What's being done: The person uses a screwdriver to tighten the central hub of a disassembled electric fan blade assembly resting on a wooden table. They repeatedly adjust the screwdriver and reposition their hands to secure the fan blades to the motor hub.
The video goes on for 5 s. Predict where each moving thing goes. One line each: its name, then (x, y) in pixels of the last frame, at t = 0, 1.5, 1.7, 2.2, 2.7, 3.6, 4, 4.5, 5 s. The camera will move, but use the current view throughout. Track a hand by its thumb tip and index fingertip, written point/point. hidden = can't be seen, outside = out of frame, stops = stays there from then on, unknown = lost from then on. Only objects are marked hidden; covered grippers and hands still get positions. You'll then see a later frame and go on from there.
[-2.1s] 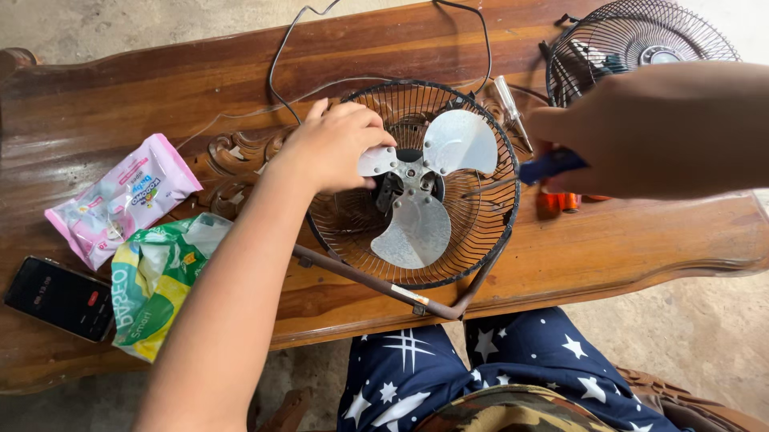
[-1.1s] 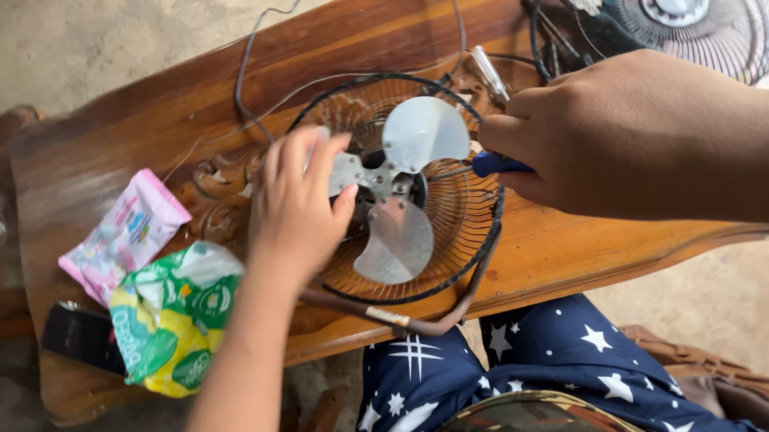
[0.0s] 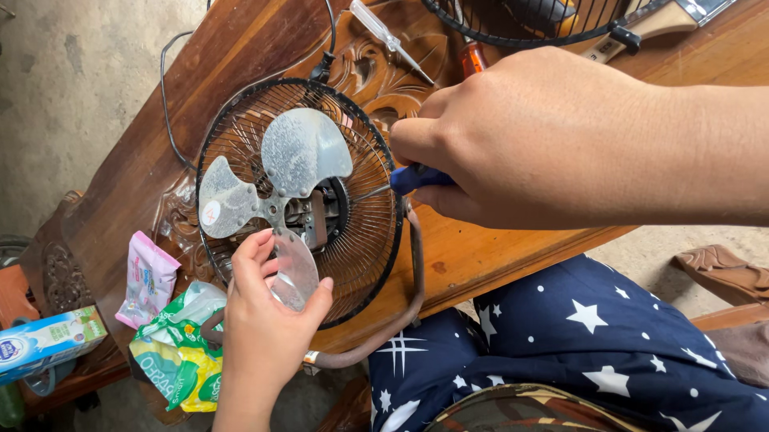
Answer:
blue-handled screwdriver: (407, 180) (237, 198) (238, 196) (241, 201) (260, 179) (289, 143) (283, 157) (255, 203) (247, 186)
left hand: (326, 284)/(264, 233) (278, 201)/(258, 193) (277, 201)/(253, 194) (268, 203)/(251, 186) (272, 191)/(261, 176) (292, 179)/(279, 152) (297, 182)/(273, 150) (277, 197)/(271, 162) (282, 189)/(270, 172)
right hand: (429, 199)/(441, 154) (244, 217)/(228, 199) (248, 208)/(235, 195) (249, 191)/(230, 181) (235, 216)/(231, 181) (319, 113)/(308, 57) (322, 131)/(303, 150) (249, 215)/(223, 183) (222, 228)/(239, 156)

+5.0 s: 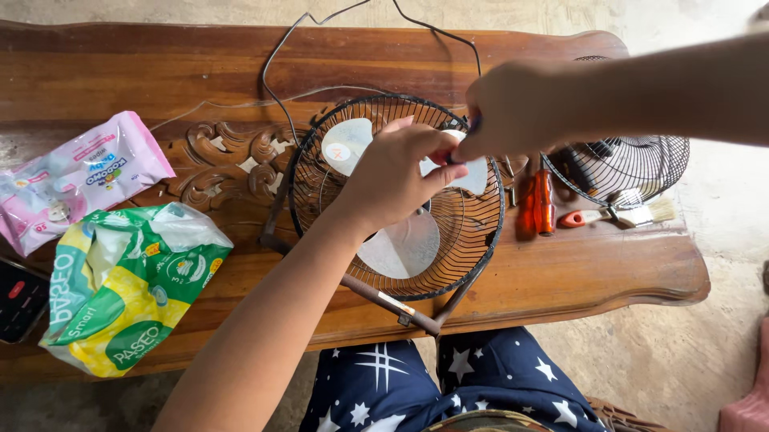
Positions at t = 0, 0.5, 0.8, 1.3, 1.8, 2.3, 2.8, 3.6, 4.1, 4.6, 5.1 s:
blue-handled screwdriver: (454, 156) (462, 163) (462, 163) (461, 165) (461, 166) (453, 175) (450, 165) (474, 161) (463, 166) (474, 158) (473, 159)
left hand: (467, 174)/(458, 159) (479, 189)/(465, 171) (466, 178)/(464, 169) (473, 175)/(461, 164) (467, 178)/(465, 163) (465, 185)/(475, 173) (451, 178)/(452, 173) (470, 178)/(452, 175) (475, 185)/(476, 164) (481, 179)/(482, 151) (479, 180)/(478, 153)
right hand: (443, 169)/(483, 137) (447, 147)/(475, 134) (464, 162)/(490, 143) (480, 169)/(504, 129) (481, 177)/(458, 152) (474, 175)/(493, 152) (504, 173)/(504, 140) (469, 163)/(493, 157) (448, 157)/(499, 165) (473, 158)/(501, 160) (497, 169)/(512, 152)

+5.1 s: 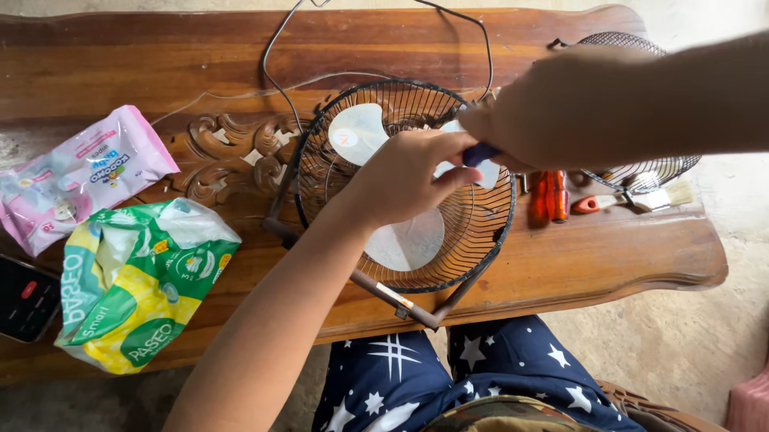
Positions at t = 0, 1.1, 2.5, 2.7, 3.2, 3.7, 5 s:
blue-handled screwdriver: (476, 155) (485, 157) hidden (456, 170) hidden hidden (468, 162)
three-blade metal fan propeller: (407, 180) (407, 180) (407, 180) (407, 180) (407, 180) (431, 193) (398, 182)
left hand: (482, 177)/(481, 149) (461, 186)/(463, 176) (457, 180)/(450, 179) (462, 186)/(440, 186) (460, 186)/(455, 184) (436, 213)/(435, 179) (454, 180)/(447, 162)
right hand: (501, 165)/(515, 148) (541, 170)/(491, 169) (488, 196)/(482, 154) (463, 180)/(494, 155) (505, 167)/(467, 159) (483, 175)/(476, 165) (480, 192)/(476, 163)

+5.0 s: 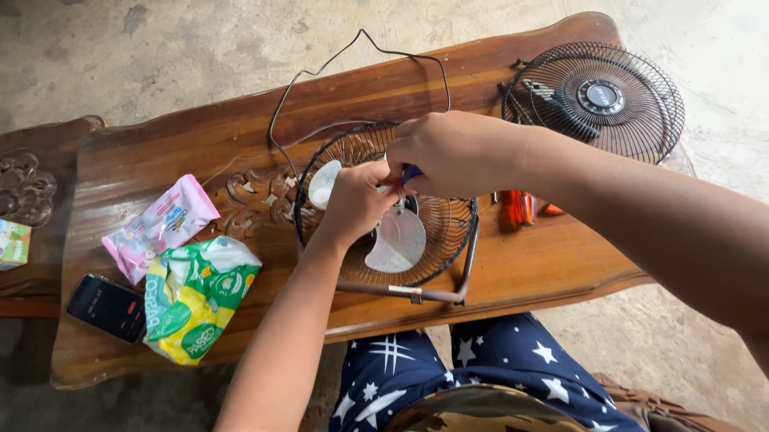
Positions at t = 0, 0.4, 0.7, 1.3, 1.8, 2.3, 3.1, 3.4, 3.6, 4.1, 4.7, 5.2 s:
blue-handled screwdriver: (410, 174) (408, 177) (406, 179) (411, 175) (401, 150) (404, 164) (409, 173) (414, 165) (414, 173) (404, 174) (407, 167) (409, 162)
three-blade metal fan propeller: (384, 202) (384, 202) (384, 202) (384, 202) (384, 202) (384, 202) (384, 193) (390, 189) (388, 188) (384, 188) stops
left hand: (413, 189)/(406, 176) (412, 183)/(406, 168) (422, 186)/(416, 174) (419, 185)/(417, 167) (412, 175)/(407, 172) (409, 179)/(409, 160) (448, 241)/(396, 219) (409, 256)/(392, 236) (419, 255)/(396, 234) (423, 254)/(399, 235) (423, 251)/(399, 234) (425, 218)/(400, 197)
right hand: (407, 196)/(402, 175) (384, 163)/(385, 142) (395, 200)/(384, 169) (403, 196)/(388, 172) (381, 176)/(406, 134) (399, 178)/(419, 137) (424, 169)/(407, 153) (430, 165)/(424, 143) (425, 178)/(425, 153) (418, 177)/(413, 157) (402, 168)/(383, 168) (412, 169)/(396, 141)

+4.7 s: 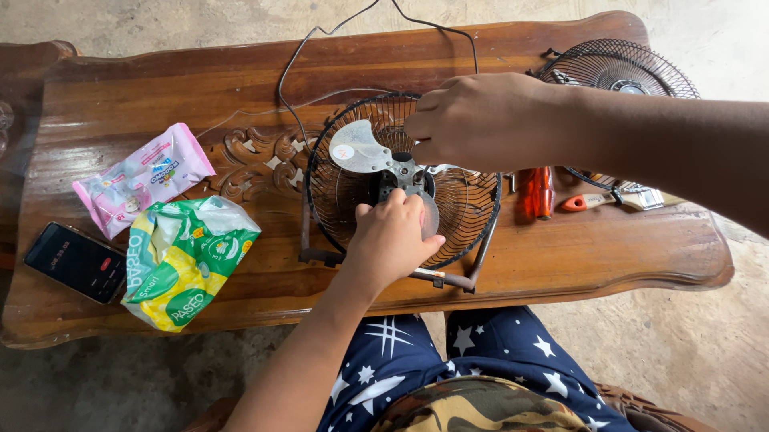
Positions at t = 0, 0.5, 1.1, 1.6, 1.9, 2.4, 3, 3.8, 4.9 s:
blue-handled screwdriver: (446, 154) (448, 149) (443, 150) (440, 151) (438, 151) hidden hidden (535, 156) (564, 161)
three-blade metal fan propeller: (405, 172) (413, 167) (414, 173) (414, 173) (414, 173) (414, 173) (414, 173) (430, 170) (433, 163)
left hand: (442, 243)/(418, 222) (453, 209)/(428, 185) (446, 172)/(438, 154) (437, 174)/(436, 162) (457, 167)/(449, 144) (450, 166)/(449, 155) (461, 168)/(464, 162) (425, 189)/(433, 135) (424, 195)/(425, 155)
right hand: (443, 155)/(423, 153) (451, 157)/(437, 125) (432, 163)/(434, 118) (451, 152)/(443, 145) (451, 159)/(443, 120) (474, 160)/(436, 158) (479, 156)/(450, 141) (531, 175)/(535, 140) (490, 207)/(453, 192)

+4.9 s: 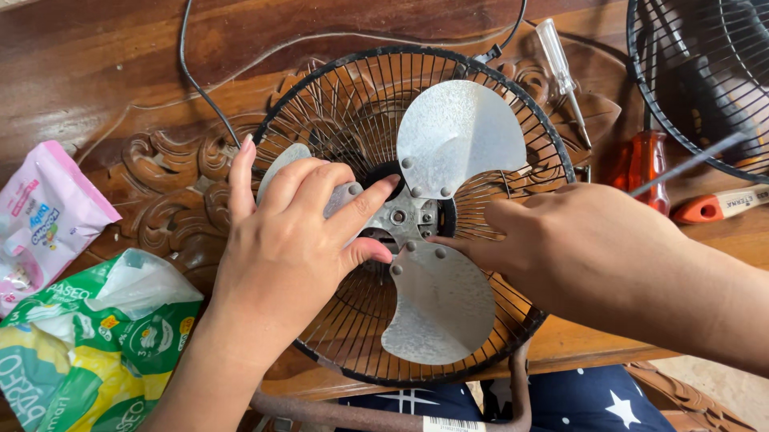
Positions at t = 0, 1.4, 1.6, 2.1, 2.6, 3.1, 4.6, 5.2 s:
blue-handled screwdriver: (637, 192) (574, 244) (564, 253) (591, 231) (618, 207) (641, 193) (480, 178) (476, 142)
three-blade metal fan propeller: (398, 217) (369, 229) (366, 226) (368, 209) (356, 197) (357, 192) (356, 198) (354, 211)
fan body with wire cage and stand: (408, 220) (408, 220) (408, 220) (408, 220) (408, 220) (408, 220) (360, 206) (359, 210)
left hand: (390, 257)/(387, 187) (383, 273)/(358, 179) (384, 264)/(359, 171) (362, 235)/(370, 160) (335, 200)/(343, 167) (336, 194)/(355, 143) (359, 283)/(331, 220) (327, 240)/(306, 248)
right hand: (499, 262)/(440, 235) (522, 234)/(506, 212) (515, 245)/(488, 210) (529, 226)/(506, 191) (550, 206)/(525, 169) (565, 193)/(542, 151) (431, 205)/(453, 188) (427, 174)/(414, 85)

